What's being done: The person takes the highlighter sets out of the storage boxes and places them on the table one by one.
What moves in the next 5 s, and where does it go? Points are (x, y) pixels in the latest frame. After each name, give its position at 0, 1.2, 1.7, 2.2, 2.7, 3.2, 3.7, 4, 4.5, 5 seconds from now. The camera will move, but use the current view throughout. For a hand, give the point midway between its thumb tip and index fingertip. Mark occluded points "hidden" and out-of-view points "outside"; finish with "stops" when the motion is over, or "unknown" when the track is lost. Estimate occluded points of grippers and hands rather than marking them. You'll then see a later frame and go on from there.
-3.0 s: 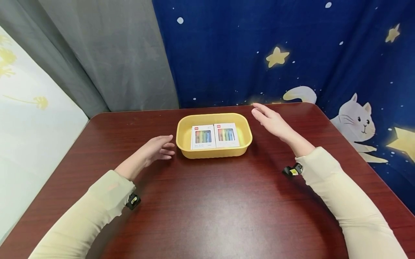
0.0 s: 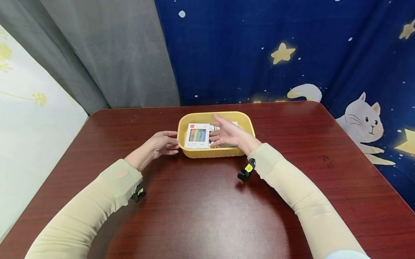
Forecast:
white highlighter set box: (197, 135) (196, 133) (196, 133) (196, 132) (198, 128) (200, 126) (199, 133) (198, 144) (197, 163) (193, 180)
right hand: (210, 119) (197, 128) (195, 132) (196, 131) (199, 126) (201, 124) (203, 131) (202, 142) (200, 161) (196, 179)

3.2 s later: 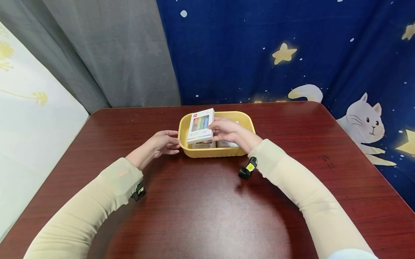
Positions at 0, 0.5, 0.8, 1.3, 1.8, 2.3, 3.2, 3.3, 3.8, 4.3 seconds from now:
white highlighter set box: (201, 125) (201, 132) (200, 143) (198, 163) (194, 179) (186, 186) stops
right hand: (202, 124) (204, 131) (203, 142) (201, 161) (197, 178) (191, 185) (189, 186) (190, 186) (196, 185) (199, 182)

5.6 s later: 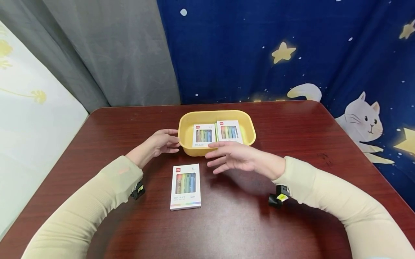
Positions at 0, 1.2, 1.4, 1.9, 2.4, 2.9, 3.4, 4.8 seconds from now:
white highlighter set box: (204, 136) (204, 136) (204, 136) (204, 136) (199, 135) (199, 135) (199, 135) (197, 131)
right hand: (207, 150) (208, 115) (207, 116) unknown

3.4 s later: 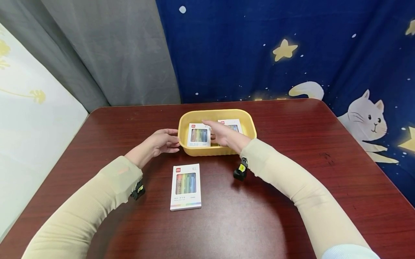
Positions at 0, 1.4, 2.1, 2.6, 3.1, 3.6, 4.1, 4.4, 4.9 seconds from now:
white highlighter set box: (199, 135) (197, 131) (197, 130) (200, 124) (206, 126) (214, 139) (219, 159) (220, 171) (223, 179)
right hand: (201, 121) (197, 125) (198, 127) (204, 120) (211, 120) (220, 132) (222, 152) (224, 166) (225, 177)

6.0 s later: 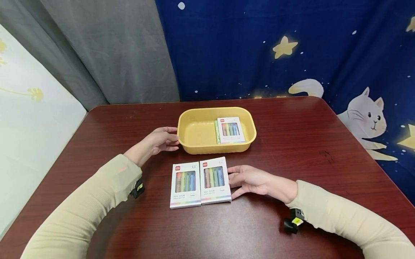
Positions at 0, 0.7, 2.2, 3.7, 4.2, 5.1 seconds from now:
left hand: (175, 133) (174, 133) (174, 133) (174, 133) (174, 133) (192, 112)
right hand: (223, 177) (227, 177) (235, 140) (246, 119) stops

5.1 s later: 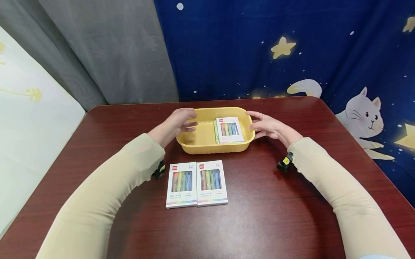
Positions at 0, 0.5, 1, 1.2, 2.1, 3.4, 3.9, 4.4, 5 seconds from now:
white highlighter set box: (229, 129) (229, 129) (229, 129) (232, 129) (234, 129) (233, 127) (230, 120) (231, 123) (249, 152)
left hand: (191, 112) (207, 114) (212, 119) (214, 119) (215, 122) (222, 126) (218, 119) (216, 121) (231, 148)

